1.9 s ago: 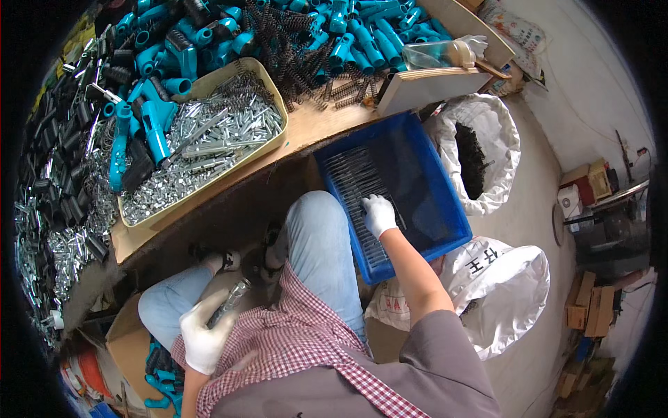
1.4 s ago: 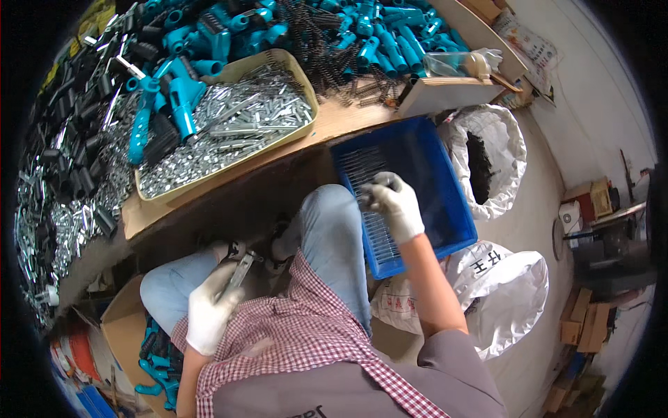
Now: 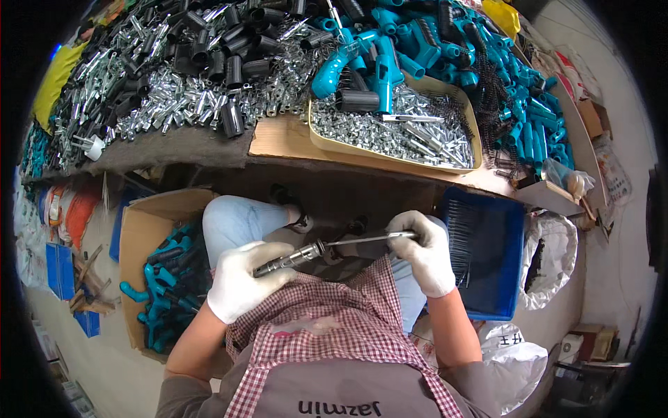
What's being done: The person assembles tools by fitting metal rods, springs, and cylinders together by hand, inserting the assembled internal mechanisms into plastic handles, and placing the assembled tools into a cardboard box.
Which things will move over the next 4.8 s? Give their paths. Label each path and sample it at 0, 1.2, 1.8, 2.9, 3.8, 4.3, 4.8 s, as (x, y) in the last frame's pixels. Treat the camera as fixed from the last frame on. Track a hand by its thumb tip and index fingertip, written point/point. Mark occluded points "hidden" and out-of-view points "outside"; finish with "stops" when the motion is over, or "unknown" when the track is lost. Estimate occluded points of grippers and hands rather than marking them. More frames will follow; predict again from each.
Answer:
steel cylinder barrel: (290, 258) (306, 274) (304, 262) (309, 244) hidden hidden hidden
thin metal rod: (371, 238) (345, 262) (333, 248) hidden hidden hidden hidden
teal slotted plastic tube: hidden hidden hidden (384, 212) (322, 290) (349, 271) (332, 265)
left hand: (288, 275)/(284, 251) (307, 290)/(307, 265) (307, 275)/(305, 251) (312, 262)/(308, 234) (342, 310)/(344, 274) (339, 294)/(342, 259) (326, 286)/(326, 252)
right hand: (397, 238)/(394, 231) (362, 253)/(334, 241) (368, 204)/(354, 193) (407, 204)/(405, 186) (329, 290)/(318, 261) (431, 134)/(438, 134) (446, 134)/(447, 130)

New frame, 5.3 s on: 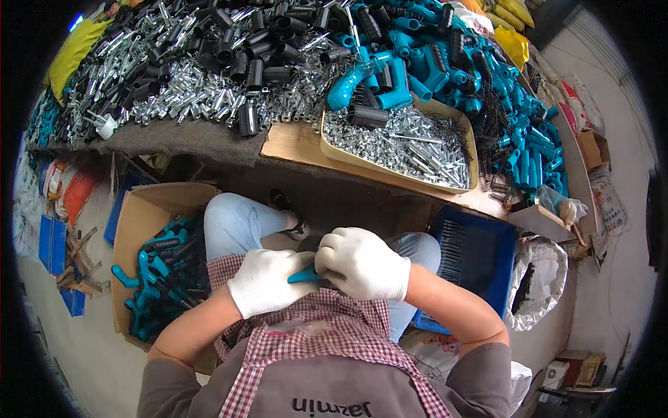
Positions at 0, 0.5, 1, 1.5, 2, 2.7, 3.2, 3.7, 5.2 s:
teal slotted plastic tube: (306, 276) (320, 283) (332, 253) (334, 257) (327, 245) (310, 258) (323, 253) (317, 238) (259, 212)
left hand: (314, 287)/(310, 266) (323, 300)/(324, 273) (312, 275)/(319, 242) (313, 278)/(321, 246) (309, 267)/(315, 232) (307, 272)/(323, 219) (316, 278)/(315, 239) (305, 265)/(304, 233) (249, 237)/(262, 218)
right hand: (325, 276)/(324, 270) (332, 292)/(333, 282) (397, 164)/(398, 163) (382, 153)/(389, 150) (394, 165)/(392, 163) (325, 261)/(324, 247) (345, 232)/(344, 216) (396, 144)/(394, 137) (241, 220)/(253, 199)

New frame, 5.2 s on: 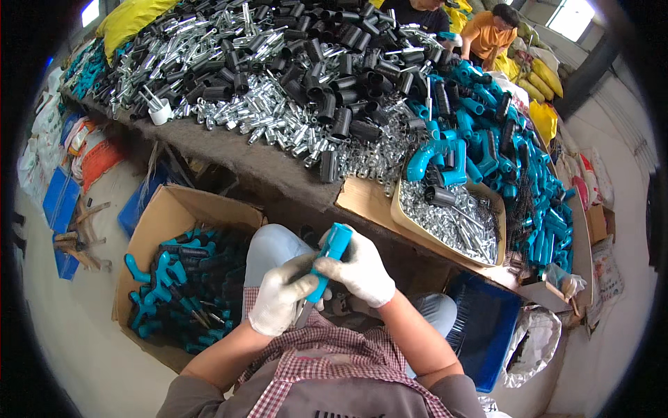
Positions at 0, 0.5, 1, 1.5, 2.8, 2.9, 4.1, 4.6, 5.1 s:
steel cylinder barrel: (303, 312) (280, 302) (308, 322) (346, 333) hidden hidden hidden hidden hidden
teal slotted plastic tube: (329, 259) (289, 246) (343, 278) (381, 292) (404, 307) (401, 307) (369, 271) (364, 276) (372, 283)
black plastic sleeve: (328, 166) (333, 162) (384, 239) (446, 252) (406, 308) (405, 308) (373, 272) (367, 277) (376, 283)
black coil spring: hidden hidden hidden hidden hidden (473, 211) (401, 256) (397, 260) (406, 266)
teal pistol-grip handle: (456, 165) (456, 165) (456, 165) (456, 165) (456, 165) (456, 165) (456, 165) (439, 159) (464, 221)
left hand: (316, 281)/(324, 263) (277, 256)/(289, 242) (332, 289)/(339, 278) (375, 300)/(374, 286) (400, 328)/(406, 295) (399, 328)/(403, 295) (381, 299)/(368, 254) (374, 303)/(363, 262) (384, 312)/(369, 264)
right hand: (317, 265)/(323, 245) (330, 171)/(334, 157) (402, 239)/(396, 215) (452, 262)/(446, 235) (478, 217)/(478, 215) (469, 217)/(472, 210) (442, 179)/(442, 171) (448, 160)/(460, 151) (482, 215)/(484, 189)

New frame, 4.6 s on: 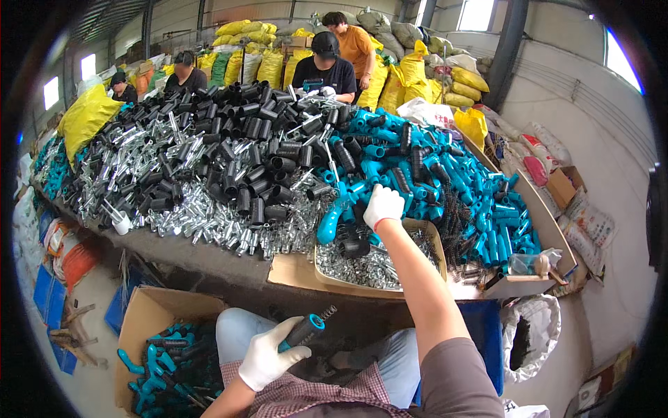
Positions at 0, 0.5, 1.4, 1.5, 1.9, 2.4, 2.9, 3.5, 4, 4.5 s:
teal slotted plastic tube: (302, 332) (305, 336) (309, 345) (291, 351) (287, 378) (306, 382) (301, 395) (287, 367) (303, 361) (318, 355)
black plastic sleeve: (303, 332) (306, 335) (316, 340) (298, 347) (300, 372) (313, 381) (320, 389) (298, 367) (297, 351) (321, 355)
teal pistol-grip handle: (363, 209) (379, 260) (377, 307) (347, 326) (336, 351) (340, 372) (363, 342) (341, 368) (357, 326) (357, 376)
left hand: (315, 353)/(300, 321) (320, 358)/(302, 321) (310, 359)/(299, 324) (300, 369)/(290, 334) (292, 388)/(299, 374) (304, 397)/(307, 376) (309, 390)/(317, 393) (286, 387)/(293, 359) (277, 351)/(285, 336) (305, 370)/(317, 346)
right hand: (371, 207)/(380, 194) (386, 250)/(390, 225) (362, 304)/(359, 268) (366, 305)/(335, 290) (334, 362)/(316, 359) (350, 380)/(330, 370) (362, 381)/(341, 383) (341, 382)/(326, 361) (335, 373)/(337, 358) (355, 352)/(339, 354)

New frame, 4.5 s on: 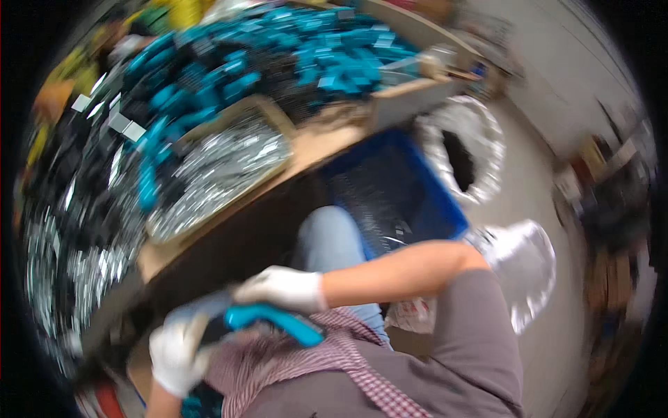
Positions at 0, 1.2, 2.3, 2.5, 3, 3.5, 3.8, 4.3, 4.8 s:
steel cylinder barrel: hidden hidden (193, 307) (202, 308) (207, 323) (220, 334) (221, 336) (214, 334) (222, 335)
teal slotted plastic tube: (212, 332) (225, 360) (222, 319) (227, 321) (232, 319) (243, 325) (245, 325) (240, 324) (247, 326)
black plastic sleeve: (214, 330) (227, 358) hidden hidden hidden hidden hidden hidden hidden
teal pistol-grip handle: (269, 319) (252, 315) (266, 338) (267, 342) (287, 282) (294, 278) (286, 281) (300, 273) (301, 276)
steel nozzle tip: hidden hidden hidden (117, 264) (184, 332) (196, 344) stops
left hand: (222, 351)/(207, 322) (252, 358)/(238, 340) (117, 277)/(108, 277) (121, 265)/(113, 259) (180, 335)/(182, 329) (203, 350)/(194, 339) (205, 359)/(200, 352) (188, 346)/(198, 339) (201, 347)/(200, 343)
right hand: (232, 307)/(230, 314) (203, 275)/(202, 277) (219, 331)/(219, 322) (219, 335)/(210, 315) (230, 333)/(205, 307) (241, 342)/(217, 317) (240, 344)/(222, 327) (239, 337)/(216, 319) (240, 340)/(225, 318)

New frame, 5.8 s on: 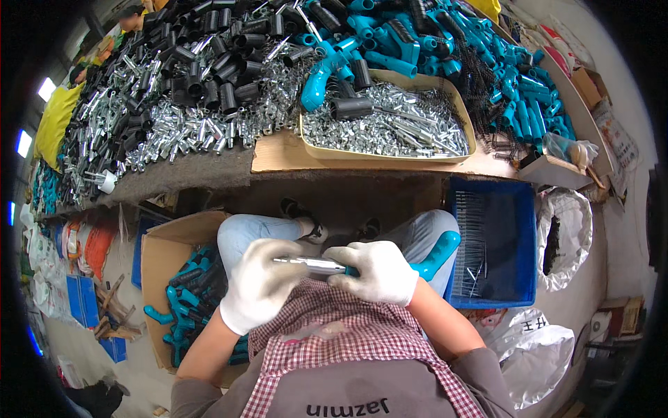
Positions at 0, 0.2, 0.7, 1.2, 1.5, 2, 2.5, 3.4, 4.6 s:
steel cylinder barrel: (324, 266) (321, 271) (328, 264) (330, 267) (387, 211) hidden hidden hidden hidden
teal slotted plastic tube: (352, 272) (348, 275) (356, 268) (357, 269) (353, 240) hidden hidden hidden hidden
teal pistol-grip handle: (435, 258) (434, 257) (438, 254) (434, 251) (305, 279) hidden hidden hidden hidden
steel nozzle tip: (291, 261) (290, 269) (303, 266) (302, 265) (415, 191) hidden hidden hidden hidden
left hand: (294, 279)/(300, 261) (296, 284)/(296, 265) (302, 273)/(308, 256) (312, 274)/(307, 253) (323, 291)/(318, 245) (326, 285)/(326, 258) (340, 285)/(337, 267) (344, 261)/(341, 254) (344, 267)/(338, 257)
right hand: (336, 283)/(330, 256) (332, 285)/(328, 258) (341, 278)/(335, 253) (339, 280)/(335, 258) (390, 212)/(366, 203) (325, 217)/(319, 217) (329, 221)/(323, 220) (339, 222)/(334, 218) (330, 238)/(329, 236)

